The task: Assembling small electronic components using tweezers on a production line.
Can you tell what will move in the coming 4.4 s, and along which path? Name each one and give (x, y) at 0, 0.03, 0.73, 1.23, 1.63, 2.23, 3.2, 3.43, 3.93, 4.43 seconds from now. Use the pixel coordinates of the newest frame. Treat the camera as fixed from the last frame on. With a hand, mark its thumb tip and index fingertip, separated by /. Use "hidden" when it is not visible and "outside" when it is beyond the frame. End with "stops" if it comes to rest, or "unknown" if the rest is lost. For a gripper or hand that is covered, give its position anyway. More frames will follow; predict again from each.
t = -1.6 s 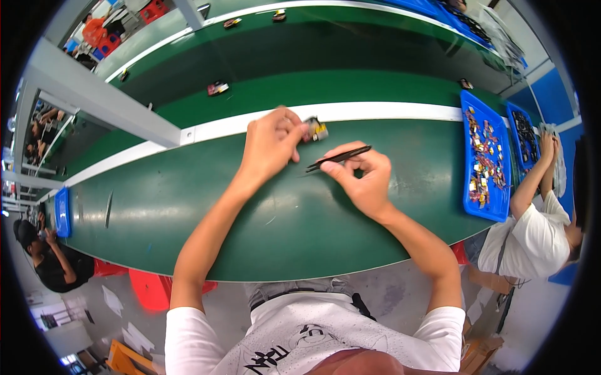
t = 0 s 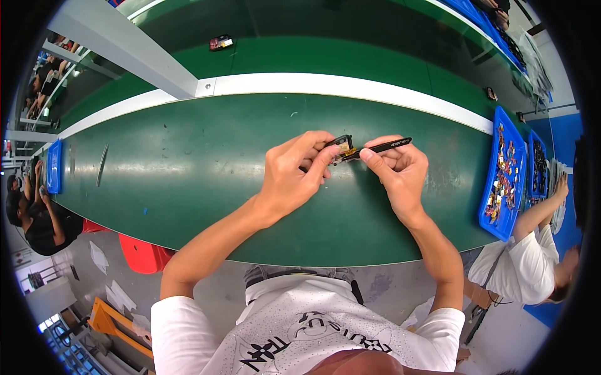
black tweezers: (377, 148) (377, 148) (378, 150) (382, 157) (380, 161) (380, 164) (375, 168) (375, 172) (371, 183) (365, 190)
right hand: (365, 151)/(367, 146) (364, 151)/(367, 146) (365, 153)/(368, 148) (367, 159)/(372, 153) (364, 162)/(370, 157) (363, 163)/(368, 159) (358, 168)/(366, 162) (359, 170)/(365, 166) (361, 176)/(360, 174) (359, 183)/(354, 180)

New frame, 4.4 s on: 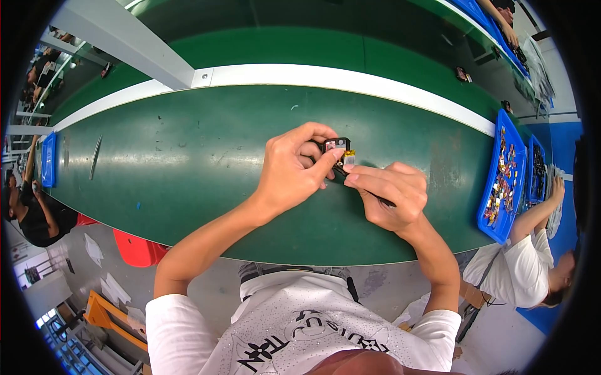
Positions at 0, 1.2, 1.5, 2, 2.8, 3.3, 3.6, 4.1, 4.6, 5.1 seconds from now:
black tweezers: (366, 188) (358, 184) (347, 160) (340, 147) (344, 156) (345, 159) (359, 158) (347, 152) (349, 151) (350, 146)
small black electronic module with battery: (337, 153) (345, 147) (354, 65) (322, 32) (396, 35) stops
small black electronic module with battery: (463, 74) (463, 74) (463, 74) (463, 74) (463, 74) (440, 64) (444, 97) (392, 129) stops
left hand: (338, 153)/(336, 139) (321, 144)/(320, 133) (277, 51)/(274, 46) (267, 20)/(258, 14) (379, 33)/(374, 35) (412, 49)/(403, 50) (380, 65)/(375, 69) (331, 109)/(331, 103) (328, 108)/(329, 101) (327, 105)/(329, 98)
right hand: (360, 181)/(355, 178) (348, 174)/(348, 174) (342, 156)/(349, 151) (335, 152)/(345, 152) (337, 158)/(344, 153) (340, 157)/(346, 155) (341, 156)/(352, 152) (335, 164)/(343, 158) (338, 163)/(345, 156) (339, 161)/(346, 152)

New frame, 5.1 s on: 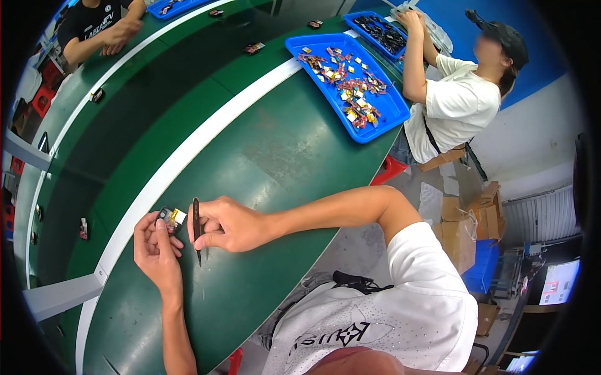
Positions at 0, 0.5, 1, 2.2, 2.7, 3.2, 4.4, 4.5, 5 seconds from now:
black tweezers: (196, 230) (197, 231) (198, 235) (211, 214) (213, 205) stops
small black electronic module with battery: (169, 219) (171, 220) (167, 221) (167, 246) (166, 249) (169, 248) stops
left hand: (160, 220)/(159, 213) (160, 220)/(159, 213) (161, 220)/(161, 213) (174, 232)/(171, 224) (180, 232)/(177, 223) stops
right hand: (201, 246)/(198, 236) (201, 246)/(197, 235) (201, 250)/(198, 240) (208, 226)/(203, 217) (209, 214)/(207, 202) stops

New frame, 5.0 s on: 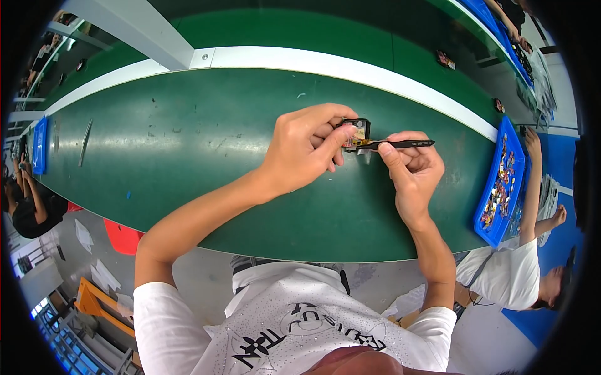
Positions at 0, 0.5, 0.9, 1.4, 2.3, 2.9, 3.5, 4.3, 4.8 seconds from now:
black tweezers: (394, 144) (398, 154) (395, 160) (392, 156) (381, 168) (377, 173) (366, 174) (378, 141) (380, 139)
small black electronic module with battery: (356, 134) (359, 141) (356, 143) (355, 143) (346, 142) (344, 139) (348, 137) outside outside
small black electronic module with battery: (445, 60) (445, 60) (445, 60) (445, 60) (445, 60) (445, 60) (445, 60) (445, 60) (349, 24)
left hand: (349, 131)/(354, 119) (351, 130)/(356, 125) (347, 129)/(354, 126) (346, 130)/(353, 128) (341, 126)/(348, 125) (341, 141)/(347, 125) (335, 131)/(339, 117) outside (359, 19)/(345, 16)
right hand: (383, 146)/(391, 139) (383, 153)/(393, 147) (374, 155)/(385, 155) (373, 154)/(383, 152) (362, 161)/(374, 159) (360, 160)/(365, 162) (353, 161)/(353, 164) (364, 136)/(376, 135) (366, 136)/(376, 136)

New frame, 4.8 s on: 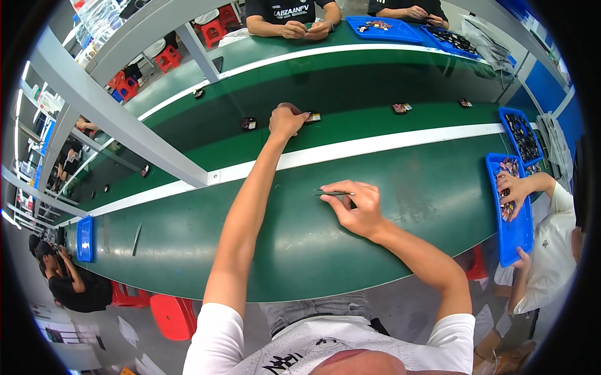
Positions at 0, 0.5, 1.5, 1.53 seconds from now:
small black electronic module with battery: (311, 117) (314, 152) (298, 189) (298, 190)
left hand: (307, 114)/(298, 116) (304, 148)/(302, 148) (308, 195)/(307, 187) (308, 195)/(306, 187)
right hand: (326, 196)/(330, 192) (333, 191)/(337, 185) stops

